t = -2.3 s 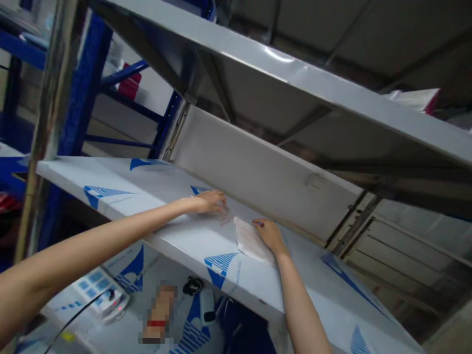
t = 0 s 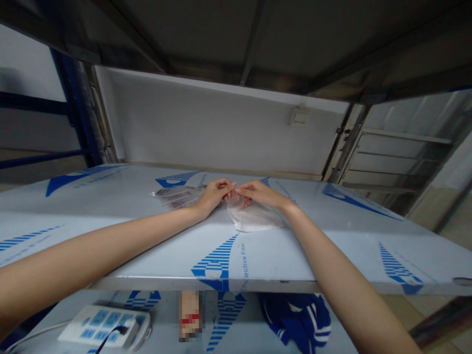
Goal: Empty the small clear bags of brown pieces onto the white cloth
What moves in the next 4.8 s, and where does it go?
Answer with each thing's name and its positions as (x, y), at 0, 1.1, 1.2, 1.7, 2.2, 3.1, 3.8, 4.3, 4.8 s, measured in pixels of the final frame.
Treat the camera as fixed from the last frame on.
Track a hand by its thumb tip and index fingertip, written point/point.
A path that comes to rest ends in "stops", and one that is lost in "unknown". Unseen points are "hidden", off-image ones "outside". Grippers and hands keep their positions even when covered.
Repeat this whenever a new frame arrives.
small clear zip bag: (233, 198) (242, 181) (241, 181) (241, 186) (240, 185) (245, 181) (246, 180) (241, 194) (242, 190)
left hand: (240, 185)/(233, 193) (235, 185)/(227, 179) (237, 191)/(232, 184) (233, 192)/(229, 184) (233, 187)/(228, 176) (238, 195)/(236, 193) (240, 196)/(240, 199) (238, 201)/(240, 209) (241, 194)/(244, 197)
right hand: (234, 192)/(232, 201) (252, 175)/(245, 175) (252, 176)/(245, 176) (251, 180)/(248, 181) (253, 197)/(251, 194) (253, 194)/(254, 192) (248, 195)/(245, 194) (242, 202)/(244, 205) (244, 198)/(242, 198)

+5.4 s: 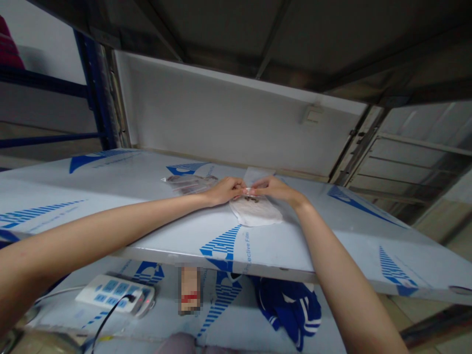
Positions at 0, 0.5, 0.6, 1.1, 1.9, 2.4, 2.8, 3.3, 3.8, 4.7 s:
small clear zip bag: (256, 181) (256, 170) (264, 181) (280, 183) hidden hidden hidden hidden hidden hidden
small clear zip bag: hidden hidden hidden (212, 186) (240, 193) (240, 190) (243, 192) (245, 191) (246, 185) (240, 174)
left hand: (247, 192)/(243, 195) (245, 183)/(241, 186) (236, 184)/(229, 178) (204, 175)/(203, 179) (241, 193)/(237, 196) (244, 190)/(236, 193) (244, 190)/(235, 197) (245, 188)/(237, 194) (239, 185)/(238, 186) (239, 181)/(233, 185)
right hand: (249, 193)/(249, 197) (257, 175)/(260, 187) (266, 176)/(272, 188) (278, 179)/(283, 191) (240, 188)/(240, 195) (241, 188)/(240, 192) (241, 192)/(242, 195) (245, 189)/(249, 195) (245, 184)/(243, 189) (248, 197)/(240, 183)

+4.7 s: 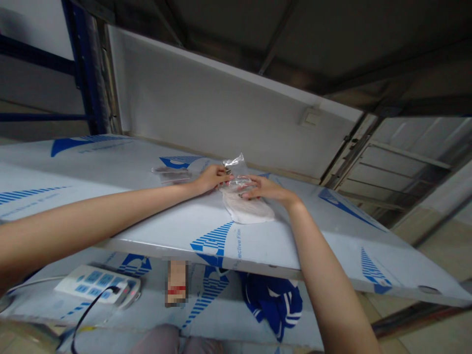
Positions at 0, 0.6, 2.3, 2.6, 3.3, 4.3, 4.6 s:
small clear zip bag: (236, 170) (239, 173) (249, 179) (274, 183) (286, 183) hidden hidden
small clear zip bag: hidden hidden hidden (198, 180) (187, 177) (233, 182) (233, 184)
left hand: (235, 177)/(228, 181) (235, 184)/(234, 176) (239, 176)/(236, 186) (198, 173)/(182, 168) (177, 169)/(178, 172) (237, 173)/(231, 178) (238, 177)/(232, 183)
right hand: (243, 194)/(235, 179) (244, 188)/(243, 189) (245, 177)/(246, 186) (274, 170)/(275, 183) (286, 173)/(284, 188) (234, 179)/(228, 189) (239, 183)/(233, 190)

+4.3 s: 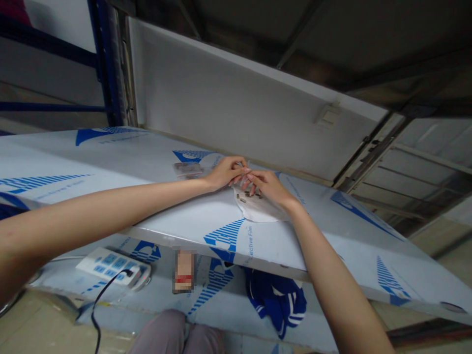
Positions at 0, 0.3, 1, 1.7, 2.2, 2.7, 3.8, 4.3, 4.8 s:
small clear zip bag: (246, 179) (245, 181) (251, 180) (253, 167) (248, 165) (248, 167) (256, 168) (256, 172) (260, 175)
left hand: (251, 170)/(244, 175) (252, 174)/(245, 179) (245, 177)/(242, 181) (250, 170)/(248, 181) (243, 168)/(242, 172) (242, 168)/(241, 173) (244, 177)/(240, 178) (250, 184)/(248, 186) unknown
right hand: (247, 176)/(241, 186) (251, 180)/(245, 187) (259, 178)/(256, 185) (260, 163)/(253, 160) (253, 174)/(247, 171) (255, 181)/(253, 181) (255, 183)/(255, 185) (254, 184)/(253, 185) (250, 189)/(252, 194)

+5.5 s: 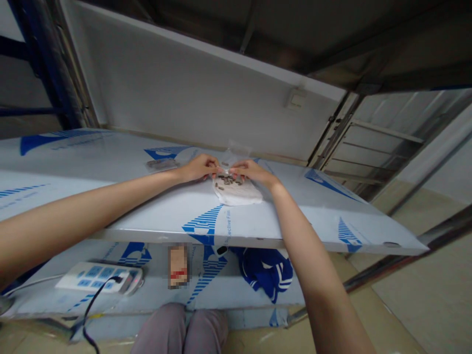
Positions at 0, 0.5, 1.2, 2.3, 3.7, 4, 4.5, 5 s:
small clear zip bag: (235, 157) (233, 165) (226, 172) (226, 167) (224, 155) (226, 154) (229, 161) (233, 163)
left hand: (224, 171)/(219, 175) (220, 167)/(222, 168) (227, 173)/(225, 175) (224, 168)/(220, 173) (217, 160)/(215, 160) (217, 159)/(217, 165) (221, 168)/(221, 173) (224, 173)/(223, 178)
right hand: (228, 171)/(230, 176) (226, 168)/(231, 178) (225, 169)/(224, 171) (227, 166)/(222, 166) (232, 168)/(231, 172) (231, 170)/(231, 171) (229, 171)/(228, 171) (229, 175)/(229, 176)

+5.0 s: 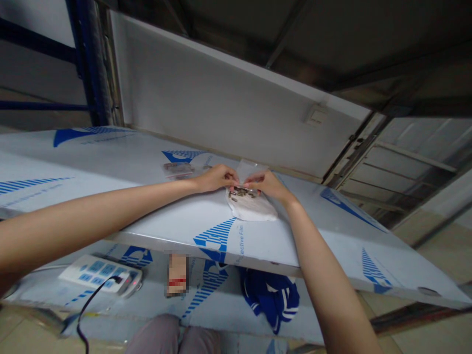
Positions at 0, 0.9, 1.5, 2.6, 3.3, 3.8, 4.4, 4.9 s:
small clear zip bag: hidden hidden hidden (212, 174) (238, 185) (243, 179) (249, 169) (253, 170)
left hand: (239, 183)/(237, 189) (239, 185)/(238, 189) (238, 172)/(231, 183) (218, 164)/(216, 167) (240, 181)/(236, 186) (236, 182)/(226, 183) (180, 288)/(181, 269) (184, 279)/(188, 267)
right hand: (244, 186)/(244, 187) (241, 185)/(241, 189) (254, 170)/(257, 181) (251, 175)/(252, 187) (240, 178)/(237, 183) (249, 180)/(248, 185) (250, 172)/(248, 173) (253, 170)/(250, 173)

